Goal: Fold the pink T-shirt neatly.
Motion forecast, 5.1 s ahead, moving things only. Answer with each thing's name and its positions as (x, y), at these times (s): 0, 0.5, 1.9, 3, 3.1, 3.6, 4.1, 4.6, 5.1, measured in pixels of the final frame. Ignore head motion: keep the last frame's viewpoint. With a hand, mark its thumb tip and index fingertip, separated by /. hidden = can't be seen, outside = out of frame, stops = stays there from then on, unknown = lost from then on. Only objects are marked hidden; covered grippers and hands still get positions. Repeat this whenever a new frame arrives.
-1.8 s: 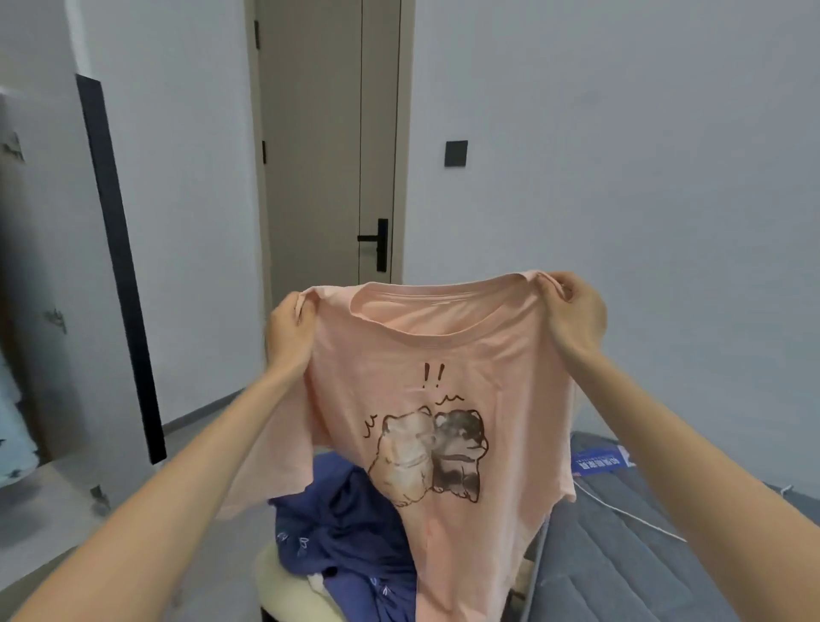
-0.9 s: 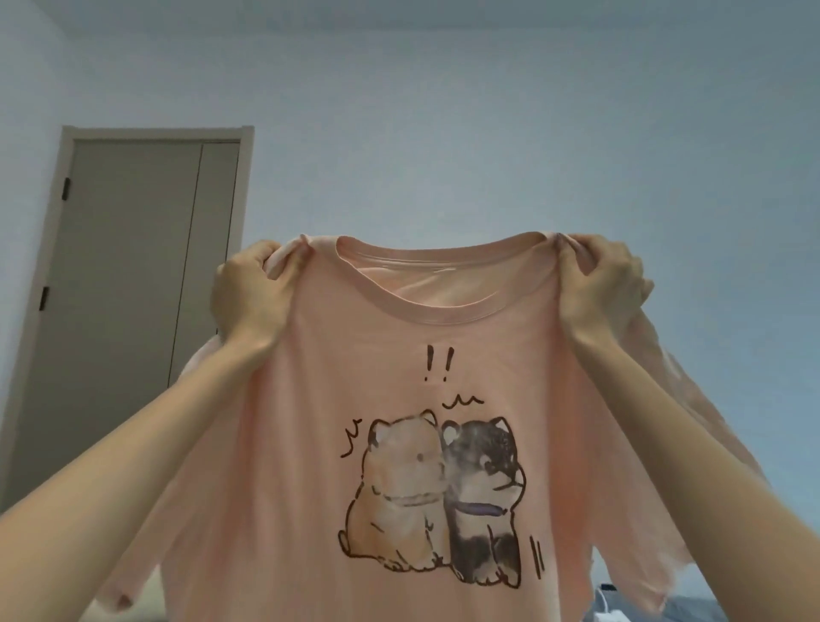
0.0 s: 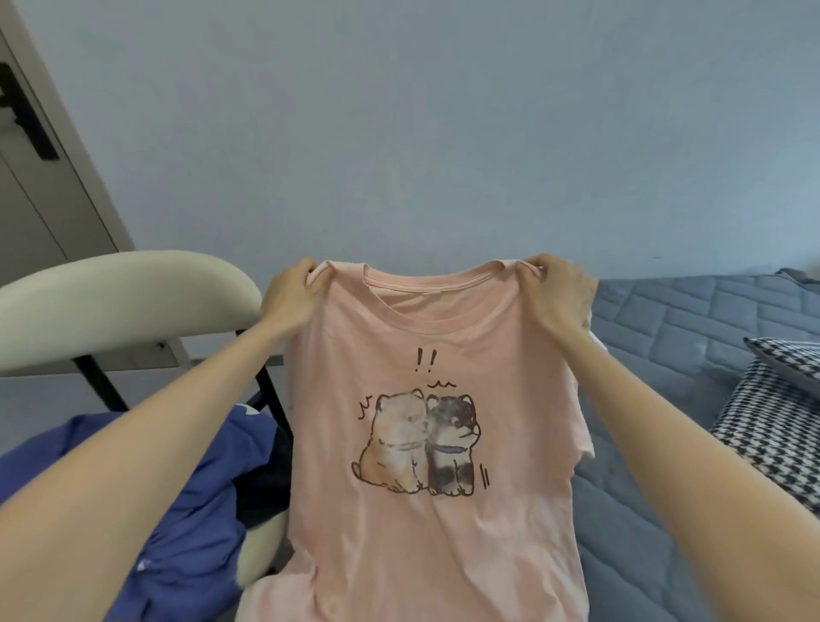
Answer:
pink T-shirt with dog print: (429, 468) (425, 466) (434, 539) (443, 538) (444, 538) (445, 528) (442, 520) (441, 521) (438, 514)
left hand: (325, 265)/(316, 286) (346, 302)/(352, 302) (379, 569)/(388, 529) (414, 500)/(420, 465) (417, 493)/(421, 459) (437, 481)/(425, 445) (457, 491)/(436, 437) stops
right hand: (527, 261)/(523, 265) (498, 291)/(498, 294) (560, 535)/(583, 551) (535, 447)/(553, 461) (539, 440)/(548, 456) (550, 437)/(563, 441) (575, 398)/(573, 406) (573, 412)/(587, 427) (557, 407)/(548, 404)

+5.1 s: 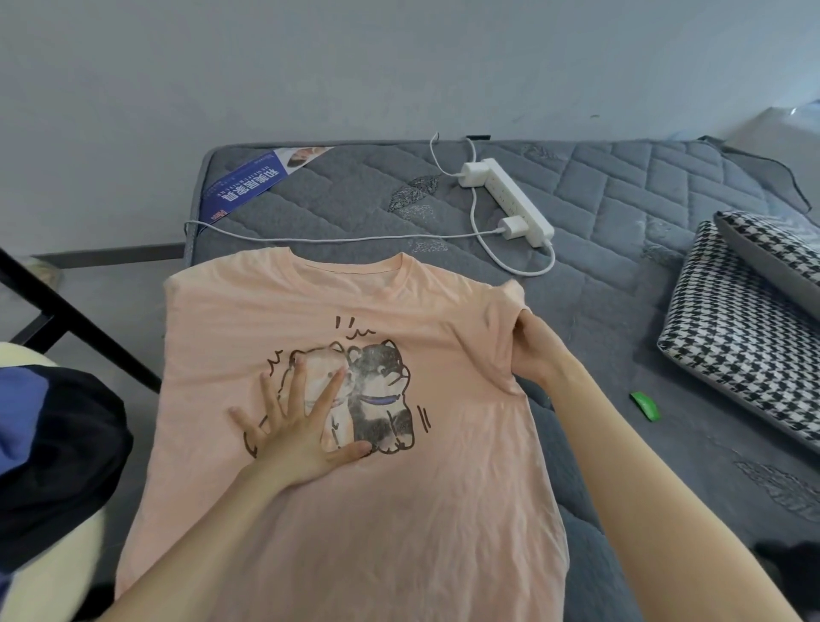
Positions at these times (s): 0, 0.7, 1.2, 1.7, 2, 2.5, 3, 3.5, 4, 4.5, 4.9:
pink T-shirt with dog print: (348, 451) (344, 449) (357, 447) (359, 456) (365, 458) (363, 458) (363, 458) (353, 451) (349, 444) stops
left hand: (375, 447)/(342, 369) (376, 447)/(339, 368) (366, 432)/(339, 364) (367, 432)/(344, 357) (366, 431)/(342, 355) (304, 338)/(288, 301) (263, 262)/(267, 240) (272, 243)/(271, 248) (334, 296)/(326, 266) (302, 278)/(277, 253) (358, 331)/(354, 299)
right hand: (501, 311)/(491, 308) (580, 367)/(588, 365) (452, 294)/(451, 282) (437, 265)/(438, 270) (437, 254)/(437, 251) (380, 309)/(371, 287) (390, 285)/(402, 261) (397, 283)/(407, 254) (389, 290)/(376, 270) (403, 282)/(418, 256) (407, 315)/(408, 287)

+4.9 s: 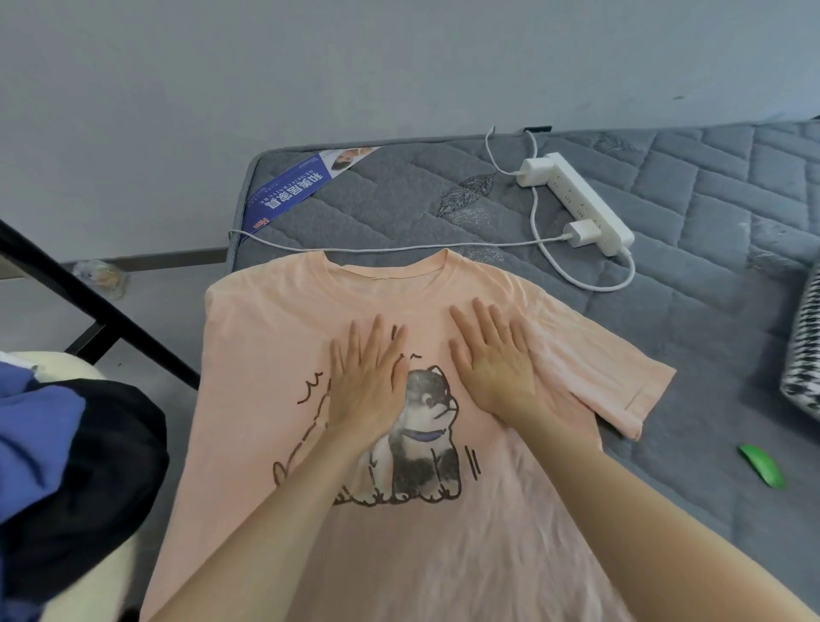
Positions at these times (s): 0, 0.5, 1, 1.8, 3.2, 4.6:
pink T-shirt with dog print: (391, 481) (384, 473) (374, 468) (372, 471) (391, 488) (391, 488)
left hand: (401, 355)/(398, 318) (507, 419)/(460, 358) (537, 439)/(483, 357) (536, 446)/(483, 364) (408, 375)/(396, 337) (246, 619)/(240, 541)
right hand: (457, 338)/(458, 304) (642, 354)/(641, 334) (685, 327)/(669, 324) (654, 406)/(660, 442) (466, 325)/(461, 297) (478, 541)/(463, 490)

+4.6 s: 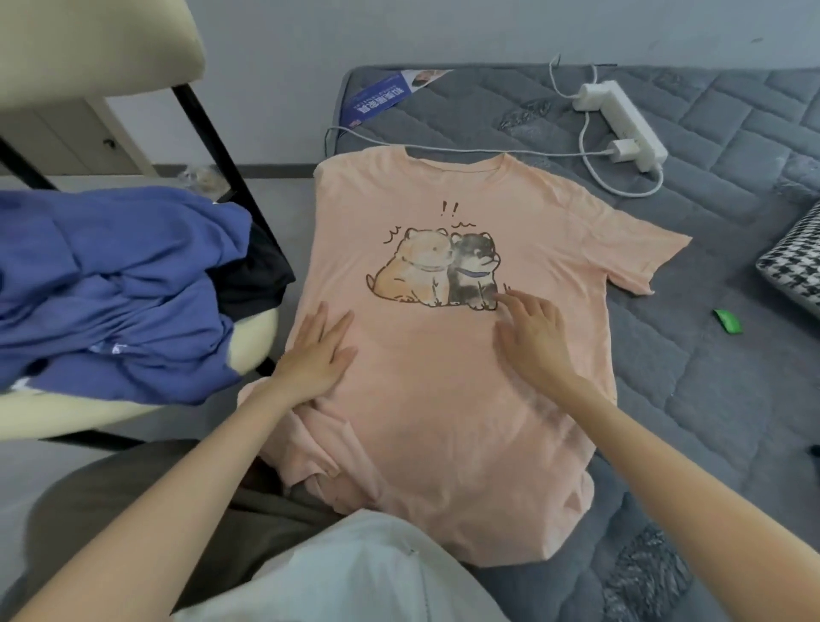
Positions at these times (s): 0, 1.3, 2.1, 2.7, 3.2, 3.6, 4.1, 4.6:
pink T-shirt with dog print: (448, 346) (467, 332) (466, 322) (451, 317) (449, 322) (451, 321) (449, 297) (460, 288)
left hand: (354, 346)/(349, 310) (286, 406)/(305, 399) (206, 348)/(251, 337) (123, 367)/(147, 367) (108, 352)/(126, 327) (124, 337)/(132, 316) (194, 269)/(202, 251) (273, 230)/(268, 225)
right hand: (504, 322)/(498, 296) (347, 438)/(360, 430) (428, 408)/(416, 381) (364, 435)/(379, 375) (423, 423)/(401, 380) (433, 409)/(419, 400) (470, 315)/(456, 300) (458, 272)/(445, 262)

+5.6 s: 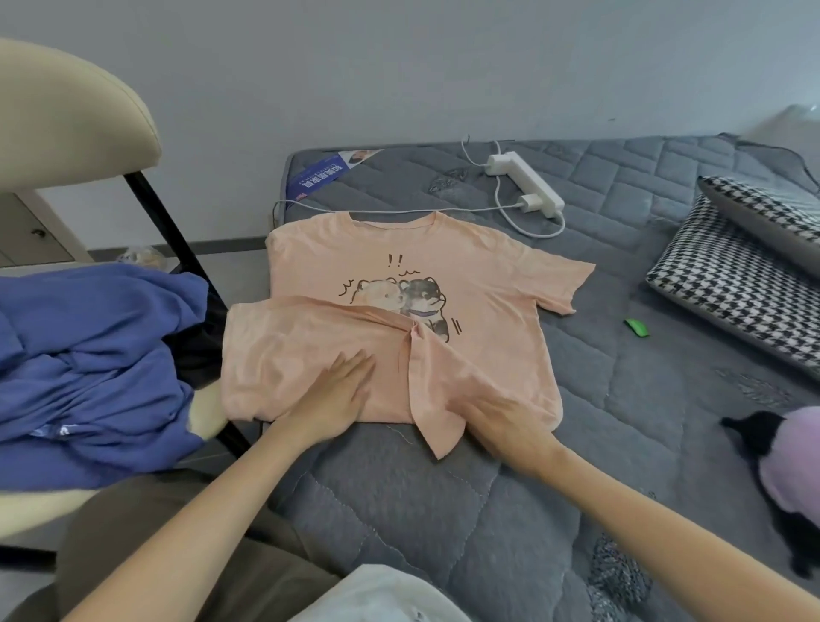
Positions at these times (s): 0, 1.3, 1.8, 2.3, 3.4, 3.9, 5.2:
pink T-shirt with dog print: (404, 333) (405, 327) (405, 318) (396, 323) (398, 318) (403, 316) (426, 332)
left hand: (369, 383)/(371, 352) (422, 316)/(408, 305) (433, 293)/(440, 267) (463, 349)/(474, 324) (472, 411)/(496, 375) (429, 408)/(471, 361) (301, 436)/(263, 386)
right hand: (459, 417)/(445, 392) (538, 320)/(536, 328) (555, 294)/(547, 299) (550, 330)/(554, 343) (560, 400)/(562, 401) (561, 371)/(569, 387) (385, 441)/(354, 416)

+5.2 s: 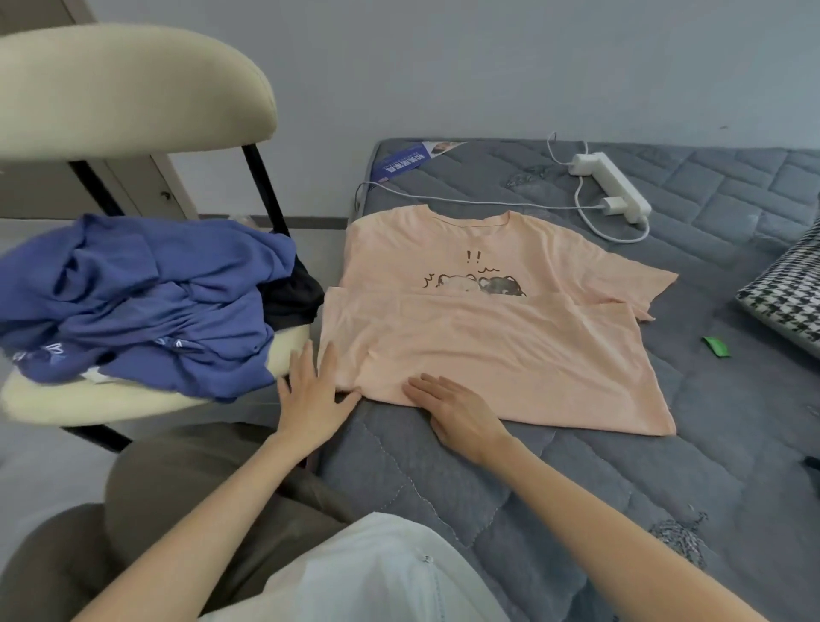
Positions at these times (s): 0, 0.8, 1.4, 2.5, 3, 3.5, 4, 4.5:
pink T-shirt with dog print: (484, 314) (470, 320) (476, 325) (476, 325) (483, 325) (484, 326) (480, 311) (469, 287)
left hand: (358, 387)/(332, 337) (299, 395)/(296, 395) (355, 391)/(386, 358) (382, 413)/(421, 374) (329, 399)/(363, 354) (305, 380)/(345, 344) (318, 316)/(341, 298) (338, 235)/(340, 240)
right hand: (431, 407)/(406, 379) (419, 431)/(384, 409) (553, 423)/(523, 373) (505, 422)/(474, 382) (605, 434)/(587, 380) (632, 453)/(612, 403) (635, 375)/(623, 342) (610, 269)/(602, 268)

